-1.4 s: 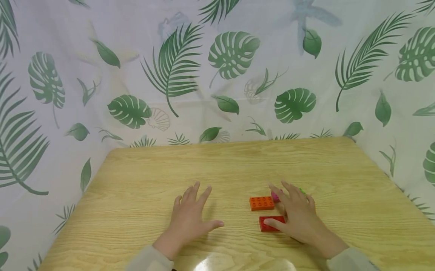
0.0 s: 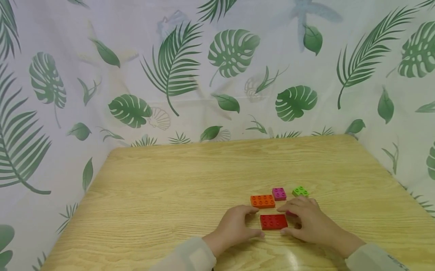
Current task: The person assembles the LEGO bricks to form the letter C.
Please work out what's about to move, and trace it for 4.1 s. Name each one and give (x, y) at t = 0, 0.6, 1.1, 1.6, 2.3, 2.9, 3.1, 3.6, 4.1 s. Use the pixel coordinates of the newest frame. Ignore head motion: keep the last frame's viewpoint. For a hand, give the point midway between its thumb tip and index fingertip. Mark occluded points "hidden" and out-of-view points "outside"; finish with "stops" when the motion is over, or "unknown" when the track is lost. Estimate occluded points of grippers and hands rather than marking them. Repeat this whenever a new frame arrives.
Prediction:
long red brick: (274, 221) (274, 221) (271, 219) (256, 216) (234, 216) (229, 216) stops
left hand: (265, 214) (268, 215) (265, 212) (252, 208) (232, 208) (228, 209) stops
right hand: (279, 214) (279, 215) (277, 213) (263, 210) (244, 209) (239, 209) (239, 209) (240, 208) (252, 203)

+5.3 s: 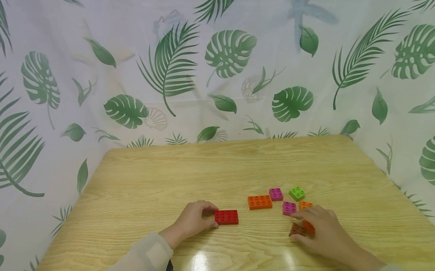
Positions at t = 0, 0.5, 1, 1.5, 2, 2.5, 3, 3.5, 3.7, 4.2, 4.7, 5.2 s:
square brown brick: (297, 231) (297, 231) (292, 228) (268, 224) (247, 217) (239, 213) stops
right hand: (289, 220) (292, 224) (287, 220) (266, 216) (248, 210) (240, 206) (239, 207) (239, 207) (241, 207) (261, 205) (283, 209) (301, 217)

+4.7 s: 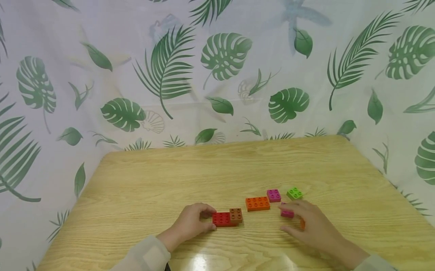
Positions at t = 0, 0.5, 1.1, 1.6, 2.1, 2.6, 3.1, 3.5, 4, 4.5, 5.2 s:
square orange brick: (304, 224) (304, 224) (310, 226) (304, 224) (273, 214) (241, 213) (222, 215) (216, 215) (212, 215) stops
right hand: (281, 210) (298, 217) (308, 219) (302, 218) (276, 209) (247, 207) (228, 209) (224, 210) (220, 210) stops

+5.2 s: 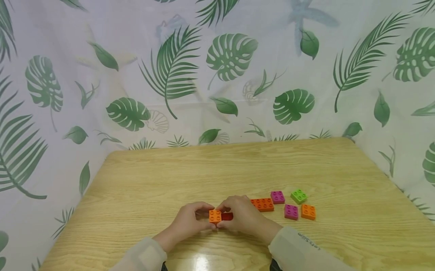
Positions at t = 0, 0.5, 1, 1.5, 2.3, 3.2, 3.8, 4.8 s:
square orange brick: (308, 212) (308, 212) (308, 212) (308, 212) (308, 212) (297, 204) (252, 203) (215, 212)
right hand: (223, 212) (223, 212) (231, 206) (263, 202) (304, 203) (297, 200) (256, 199) (222, 206)

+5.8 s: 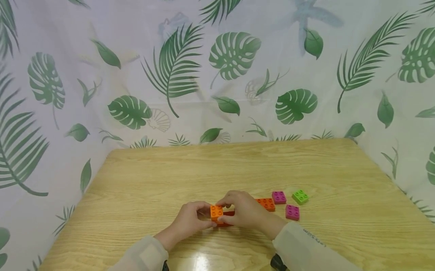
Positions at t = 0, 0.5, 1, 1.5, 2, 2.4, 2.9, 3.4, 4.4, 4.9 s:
square magenta brick: (292, 212) (292, 212) (292, 212) (292, 212) (292, 212) (292, 212) (291, 209) (266, 205) (220, 207) (217, 208)
right hand: (224, 206) (225, 206) (226, 204) (254, 199) (285, 199) (293, 204) (292, 203) (267, 200) (227, 202) (224, 203)

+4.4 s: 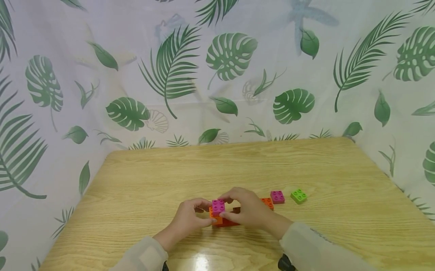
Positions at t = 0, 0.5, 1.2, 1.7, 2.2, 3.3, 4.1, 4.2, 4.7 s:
right hand: (226, 202) (223, 203) (223, 204) (224, 204) (225, 202) (273, 196) (295, 189) stops

